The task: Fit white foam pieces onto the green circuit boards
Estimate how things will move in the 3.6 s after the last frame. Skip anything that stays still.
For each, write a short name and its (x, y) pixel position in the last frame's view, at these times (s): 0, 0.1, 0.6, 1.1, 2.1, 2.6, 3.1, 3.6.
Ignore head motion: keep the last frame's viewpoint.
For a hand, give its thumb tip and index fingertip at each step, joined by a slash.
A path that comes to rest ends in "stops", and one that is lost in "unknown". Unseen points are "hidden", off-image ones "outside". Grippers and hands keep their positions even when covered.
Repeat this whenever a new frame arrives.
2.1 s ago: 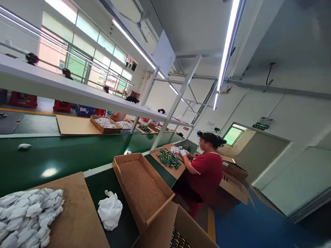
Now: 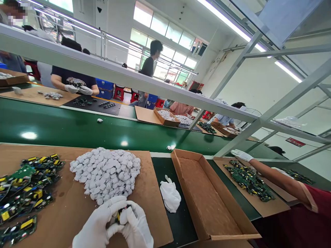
green circuit board: (119, 216) (120, 212) (127, 215) (127, 217) (119, 222) (99, 207) (85, 134) hidden
white foam piece: (124, 216) (123, 208) hidden hidden (123, 225) (93, 152) (86, 133) hidden
left hand: (119, 215)/(127, 200) (118, 213)/(124, 195) (118, 214)/(128, 205) (118, 215)/(126, 203) (116, 223)/(123, 195) (111, 209)/(123, 195) (94, 138)/(91, 137) (88, 146)/(94, 135)
right hand: (127, 199)/(118, 204) (131, 201)/(119, 201) (131, 212)/(126, 203) (130, 214)/(123, 204) unknown

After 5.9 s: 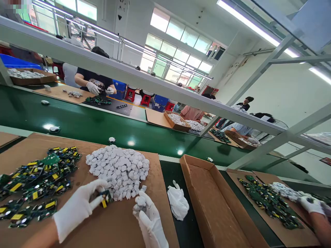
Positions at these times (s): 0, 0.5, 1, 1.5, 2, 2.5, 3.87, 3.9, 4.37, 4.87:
green circuit board: (104, 198) (119, 217) (121, 220) (122, 221) (121, 221) (121, 220) (125, 220) (125, 220) (120, 221) (119, 216)
white foam piece: (140, 202) (140, 211) (139, 212) hidden hidden hidden (129, 222) (129, 221) (127, 219) (125, 215)
left hand: (102, 191)/(106, 188) (107, 222)/(122, 212) (114, 225)/(127, 207) (116, 226)/(121, 208) (119, 222)/(122, 212) (117, 225)/(120, 210) (125, 222)/(132, 206) (125, 223)/(133, 206) (121, 222)/(130, 208) (124, 218)/(129, 207)
right hand: (140, 202)/(136, 192) (142, 204)/(139, 201) (142, 204)/(140, 200) (132, 209)/(131, 209) (126, 215)/(130, 204) (122, 223)/(122, 219) (129, 215)/(124, 207) (130, 213)/(124, 208) (131, 209)/(126, 207) (131, 210)/(125, 203)

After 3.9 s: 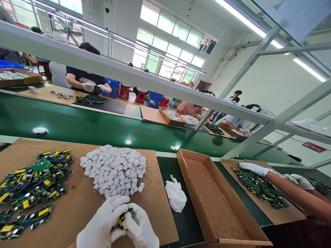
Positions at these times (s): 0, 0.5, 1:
green circuit board: (124, 218) (119, 220) (117, 216)
white foam piece: (127, 220) (125, 218) (123, 214)

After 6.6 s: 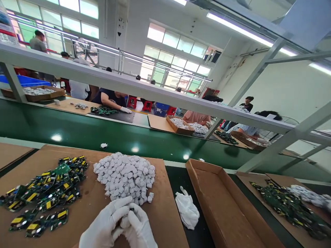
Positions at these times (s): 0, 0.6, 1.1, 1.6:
left hand: (124, 218)/(131, 207) (128, 210)/(134, 204) (125, 226)/(134, 205) (125, 224)/(131, 204)

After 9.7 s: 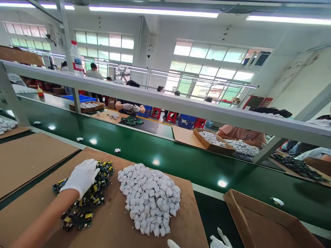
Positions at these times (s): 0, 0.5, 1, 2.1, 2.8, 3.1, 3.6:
green circuit board: hidden hidden (132, 222) outside outside outside outside
left hand: (97, 168)/(99, 165) (96, 171)/(98, 174) (129, 219)/(139, 215) outside outside outside outside

